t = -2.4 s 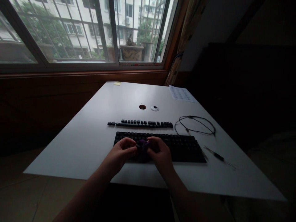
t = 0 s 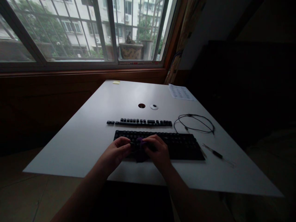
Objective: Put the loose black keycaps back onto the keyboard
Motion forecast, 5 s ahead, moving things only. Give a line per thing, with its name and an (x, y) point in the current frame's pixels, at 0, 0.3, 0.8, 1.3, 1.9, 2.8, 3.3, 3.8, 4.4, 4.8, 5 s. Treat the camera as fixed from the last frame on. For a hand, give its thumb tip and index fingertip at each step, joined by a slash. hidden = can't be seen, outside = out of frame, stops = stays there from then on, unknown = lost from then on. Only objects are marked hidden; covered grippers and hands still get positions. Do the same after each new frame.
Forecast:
purple cleaning cloth: (141, 149) (140, 148) (138, 151) (138, 151) (139, 152) (138, 153) (138, 153) (138, 153) (139, 152) (169, 137) (190, 128)
black keycap: (131, 144) (132, 144) (134, 146) (135, 146) (136, 146) (136, 146) (136, 146) (135, 146) (135, 147) (118, 135) (118, 137)
left hand: (130, 146)/(128, 142) (132, 146)/(128, 142) (133, 149)/(131, 146) (134, 148)/(132, 146) (135, 147)/(134, 146) (135, 149)/(132, 149) (136, 149)/(132, 149) (136, 149)/(132, 149) (135, 148)/(132, 148) (118, 138)/(118, 133) (117, 139)/(118, 136)
right hand: (145, 145)/(143, 142) (142, 147)/(140, 143) (140, 150)/(137, 147) (138, 151)/(137, 147) (140, 150)/(137, 147) (141, 149)/(138, 147) (141, 149)/(138, 147) (140, 150)/(137, 147) (141, 150)/(138, 148) (173, 131)/(173, 128) (196, 124)/(199, 120)

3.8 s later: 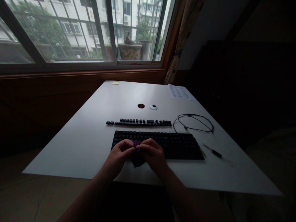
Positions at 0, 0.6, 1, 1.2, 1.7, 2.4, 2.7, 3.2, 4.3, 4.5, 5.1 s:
purple cleaning cloth: (137, 153) (138, 152) (168, 137) (189, 128) (189, 127) (194, 128) stops
black keycap: (135, 147) (134, 147) (118, 135) (117, 137) (122, 141) (127, 148) (127, 149) (127, 148) hidden hidden hidden
left hand: (135, 149)/(131, 149) (134, 148)/(131, 148) (117, 139)/(117, 133) (116, 139)/(117, 136) (122, 144)/(122, 140) (126, 150)/(128, 147) (126, 150)/(127, 147) (125, 150)/(126, 144) (116, 157)/(117, 138) (116, 156)/(117, 138) (115, 152)/(116, 138)
right hand: (140, 150)/(137, 148) (140, 150)/(137, 148) (172, 131)/(171, 128) (195, 124)/(198, 120) (185, 130)/(185, 123) (159, 139)/(155, 135) (156, 142)/(150, 139) (137, 152)/(131, 150) (132, 159)/(128, 148) (134, 158)/(127, 152) (133, 159)/(126, 153)

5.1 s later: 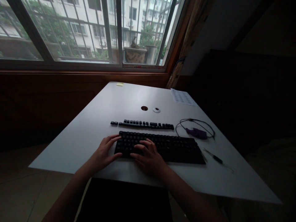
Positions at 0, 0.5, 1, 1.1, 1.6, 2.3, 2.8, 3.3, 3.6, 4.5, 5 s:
black keycap: (125, 121) (125, 121) (124, 121) (125, 121) (123, 123) (130, 148) (133, 149) (134, 146) (134, 148) stops
left hand: (120, 152)/(121, 138) (119, 120)/(121, 119) (125, 122)/(125, 120) (125, 121)/(125, 120) (123, 124)/(122, 123) (130, 150)/(131, 147) (134, 151)/(135, 150) (135, 150)/(136, 151) (133, 149)/(134, 147) stops
right hand: (136, 160)/(130, 153) (139, 158)/(131, 154) (144, 156)/(137, 153) (145, 155)/(138, 152) (155, 146)/(150, 141) (156, 144)/(152, 141) (155, 144)/(150, 142) (154, 145)/(149, 143) (153, 146)/(148, 144) (147, 154)/(141, 146) (144, 157)/(137, 149)

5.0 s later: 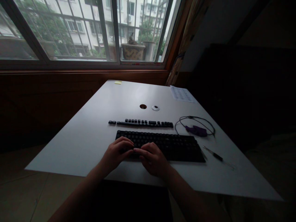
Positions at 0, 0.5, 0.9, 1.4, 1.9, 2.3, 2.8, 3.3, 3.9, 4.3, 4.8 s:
left hand: (132, 150)/(133, 148) (131, 152)/(132, 150) (132, 151)/(133, 149) (132, 150)/(133, 150) (128, 152)/(131, 142) (119, 155)/(119, 136) stops
right hand: (142, 156)/(135, 149) (148, 147)/(142, 141) (148, 147)/(142, 142) (148, 148)/(142, 145) (142, 153)/(137, 148) (137, 159)/(133, 149) (137, 160)/(132, 151) (138, 158)/(132, 151) stops

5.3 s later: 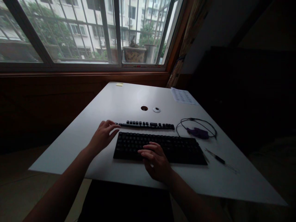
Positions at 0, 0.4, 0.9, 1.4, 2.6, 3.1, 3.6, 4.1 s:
black keycap: (128, 122) (127, 121) (127, 121) (127, 117) (138, 150) (139, 150) (137, 148) hidden
left hand: (118, 130)/(120, 127) (127, 121)/(128, 121) (128, 123)/(128, 122) (127, 119)/(127, 117) (137, 153)/(139, 150) (139, 152)/(140, 150) (134, 150)/(136, 144) (120, 157)/(120, 138)
right hand: (146, 160)/(141, 156) (157, 153)/(154, 148) (161, 151)/(159, 146) (162, 150)/(159, 146) (159, 148)/(158, 146) (159, 148)/(157, 146) (158, 148)/(155, 147) (144, 156)/(142, 146)

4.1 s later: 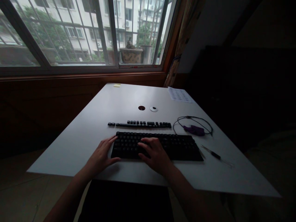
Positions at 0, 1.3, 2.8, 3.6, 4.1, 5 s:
left hand: (118, 157)/(117, 138) (118, 157)/(118, 141) (118, 157)/(118, 141) (118, 157)/(118, 141) (118, 157)/(118, 141) (117, 128)/(119, 126)
right hand: (141, 154)/(139, 145) (143, 158)/(136, 154) (142, 165)/(136, 154) (143, 164)/(137, 153) (143, 165)/(137, 152) (149, 159)/(145, 152)

